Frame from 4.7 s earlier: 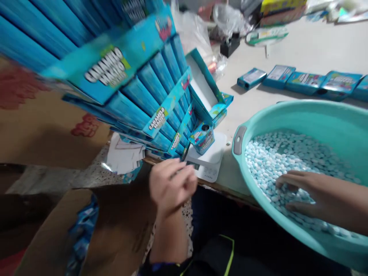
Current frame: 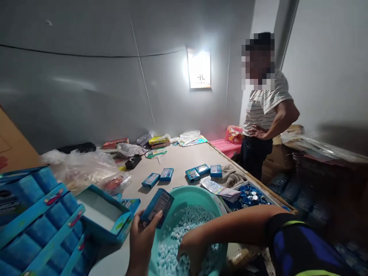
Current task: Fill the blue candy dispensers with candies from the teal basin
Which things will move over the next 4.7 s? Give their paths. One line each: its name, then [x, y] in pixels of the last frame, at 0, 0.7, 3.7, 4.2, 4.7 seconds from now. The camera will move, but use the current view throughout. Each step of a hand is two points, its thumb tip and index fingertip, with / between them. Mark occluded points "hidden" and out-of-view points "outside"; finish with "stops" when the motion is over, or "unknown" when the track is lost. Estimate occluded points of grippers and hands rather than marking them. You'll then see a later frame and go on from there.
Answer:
blue candy dispenser: [158, 208] hidden hidden [171, 219] [174, 221]
right hand: outside/[178, 266] [182, 220]/[185, 215] unknown

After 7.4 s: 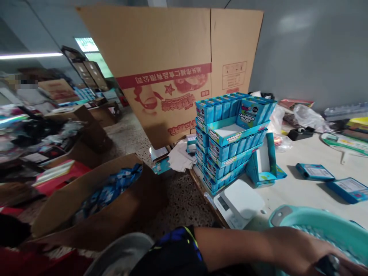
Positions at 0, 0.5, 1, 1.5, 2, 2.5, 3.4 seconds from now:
blue candy dispenser: [328, 266] [326, 263] [340, 274] [349, 225] [357, 236] [364, 251] outside
left hand: outside/[351, 273] outside/[350, 275] outside/[363, 267] outside/[351, 214] outside/[362, 225] outside outside

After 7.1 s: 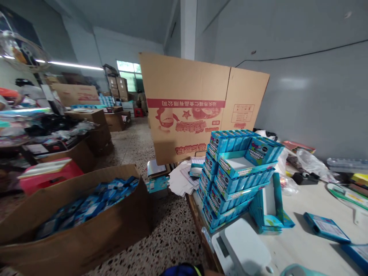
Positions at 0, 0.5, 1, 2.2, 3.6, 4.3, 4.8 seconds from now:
blue candy dispenser: hidden outside outside outside outside [271, 229] [274, 232]

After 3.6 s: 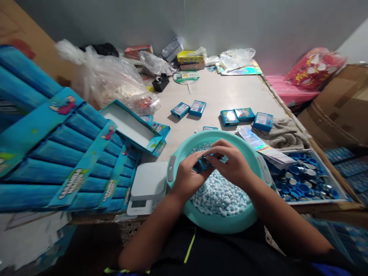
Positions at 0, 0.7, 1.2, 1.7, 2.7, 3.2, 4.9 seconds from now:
blue candy dispenser: [205, 163] [143, 177] [144, 179] [144, 179] [171, 163] [165, 158] [151, 170]
left hand: [215, 167]/[213, 154] [152, 179]/[140, 170] [13, 272]/[13, 275] [60, 238]/[35, 247] [164, 170]/[182, 159] [163, 168]/[178, 157] [154, 174]/[148, 163]
right hand: [209, 155]/[205, 157] [203, 192]/[198, 183] [208, 186]/[210, 190] [210, 186]/[212, 189] [207, 178]/[205, 171] [216, 170]/[207, 165] unknown

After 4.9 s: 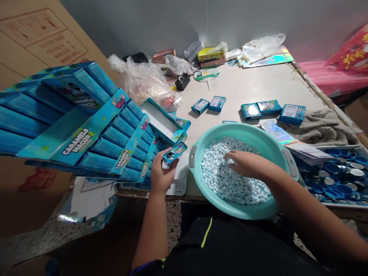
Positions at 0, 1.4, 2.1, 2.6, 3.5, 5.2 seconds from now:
blue candy dispenser: [174, 155] [169, 161] [169, 161] [169, 161] [169, 161] [166, 157]
left hand: [177, 159]/[172, 149] [224, 186]/[225, 188] [229, 189]/[233, 187] [226, 191]/[228, 185] [226, 189]/[230, 186] [173, 159]/[160, 155]

